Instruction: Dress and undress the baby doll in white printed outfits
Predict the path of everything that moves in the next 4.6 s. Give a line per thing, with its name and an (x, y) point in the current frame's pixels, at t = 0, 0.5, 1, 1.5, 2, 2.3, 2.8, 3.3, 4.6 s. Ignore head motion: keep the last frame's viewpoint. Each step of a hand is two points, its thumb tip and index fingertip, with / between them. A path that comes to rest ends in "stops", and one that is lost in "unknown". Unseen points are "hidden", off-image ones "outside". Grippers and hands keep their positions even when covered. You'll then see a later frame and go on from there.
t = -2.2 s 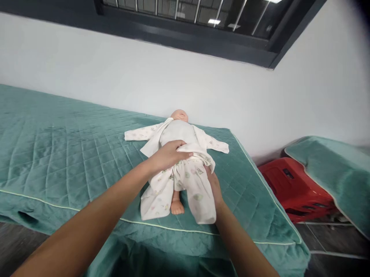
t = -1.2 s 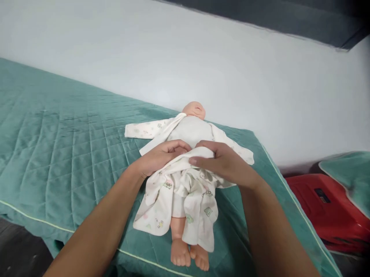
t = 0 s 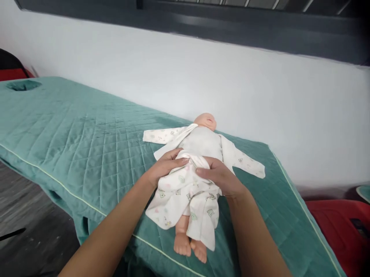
white printed baby pants: (186, 192) (194, 206) (201, 232) (199, 241) (192, 242) (191, 243) (194, 238) (189, 228) (189, 230)
left hand: (192, 160)/(191, 158) (202, 177)/(202, 177) (199, 225)/(207, 216) (185, 249)/(184, 239) unknown
right hand: (195, 170)/(189, 165) (200, 175)/(194, 166) (193, 190)/(190, 185) (198, 196)/(189, 196) (196, 200)/(190, 197) (194, 203)/(190, 201) (194, 200)/(194, 199) (188, 199)/(194, 194) (189, 212)/(191, 200)

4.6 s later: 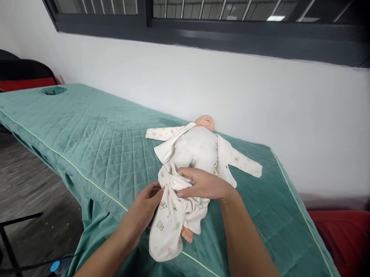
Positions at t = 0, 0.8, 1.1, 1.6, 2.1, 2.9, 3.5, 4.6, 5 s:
white printed baby pants: (176, 209) (176, 215) (175, 222) (183, 236) (190, 234) (186, 194) (184, 197) (185, 221) (181, 225)
left hand: (168, 184)/(168, 182) (175, 202)/(171, 207) (177, 218)/(178, 228) (172, 247)/(179, 243) (180, 239)/(181, 223) unknown
right hand: (176, 193)/(181, 185) (177, 194)/(179, 190) (182, 204)/(183, 196) (186, 212)/(182, 201) (192, 213)/(187, 199) (195, 165)/(191, 156) (184, 179)/(177, 168) (180, 188)/(183, 188) (185, 195)/(179, 195)

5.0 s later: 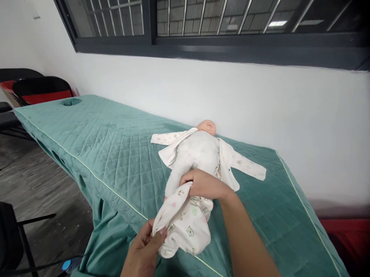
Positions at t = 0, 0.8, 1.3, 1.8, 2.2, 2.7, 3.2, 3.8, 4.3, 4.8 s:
white printed baby pants: (184, 222) (182, 219) (182, 215) (181, 205) (178, 195) (180, 194) (182, 193) (183, 193) (182, 191) (187, 192)
left hand: (167, 223)/(169, 217) (165, 212)/(163, 218) (166, 204)/(164, 210) (166, 189)/(167, 189) (168, 170)/(170, 170) (163, 176)/(162, 176) (164, 189)/(167, 193) (164, 178)/(162, 180) (167, 164)/(167, 163) (189, 164)/(190, 164)
right hand: (187, 194)/(181, 194) (183, 195)/(183, 195) (180, 194)/(184, 193) (179, 190)/(184, 189) (182, 185)/(174, 174) (184, 175)/(182, 171) (185, 171)/(186, 171) (189, 169)/(187, 172) (189, 167)/(187, 165) (198, 164)/(196, 163)

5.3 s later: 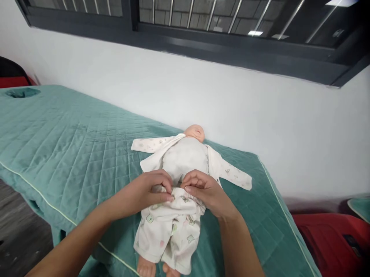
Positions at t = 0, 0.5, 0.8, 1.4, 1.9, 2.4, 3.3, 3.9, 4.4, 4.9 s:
white printed baby pants: (172, 225) (172, 221) (174, 212) (174, 203) (170, 206) (172, 200) (174, 203) stops
left hand: (172, 197)/(169, 198) (170, 190)/(164, 186) (169, 175)/(157, 175) (170, 158)/(159, 162) (176, 165)/(177, 163) (161, 152)/(162, 154) (163, 156)/(164, 159) (165, 160)/(167, 158) (165, 158)/(163, 159) (163, 156)/(160, 159)
right hand: (185, 186)/(183, 184) (187, 193)/(184, 182) (204, 179)/(201, 175) (203, 167)/(206, 163) (190, 167)/(189, 166) (194, 166)/(196, 167) (204, 180)/(204, 177) (201, 180)/(204, 174) stops

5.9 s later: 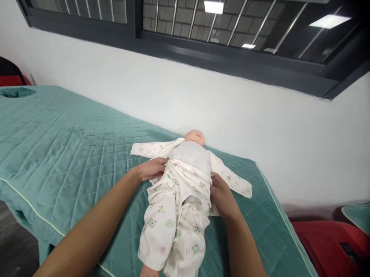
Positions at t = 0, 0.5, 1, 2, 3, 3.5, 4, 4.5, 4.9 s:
left hand: (172, 172)/(177, 169) (170, 175)/(176, 170) (166, 178)/(179, 172) (172, 172)/(180, 170) (171, 172)/(178, 172) (168, 167)/(167, 163) (169, 159)/(169, 160) (171, 160)/(170, 159) (177, 167)/(174, 164)

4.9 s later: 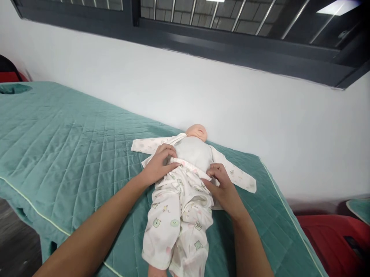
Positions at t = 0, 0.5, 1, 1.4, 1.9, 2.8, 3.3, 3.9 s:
white printed baby pants: (181, 211) (182, 200) stops
left hand: (180, 162)/(176, 160) (182, 143)/(177, 147) (177, 147)/(178, 141) (169, 143)/(168, 141) (161, 138)/(159, 140) (151, 139)/(150, 141) (181, 149)/(181, 148) (182, 148)/(179, 152)
right hand: (203, 178)/(208, 179) (206, 155)/(208, 162) (209, 164)/(208, 165) (208, 161)/(208, 163) (207, 160)/(208, 164) (207, 160)/(208, 164) (207, 157)/(209, 164) (207, 155)/(208, 161)

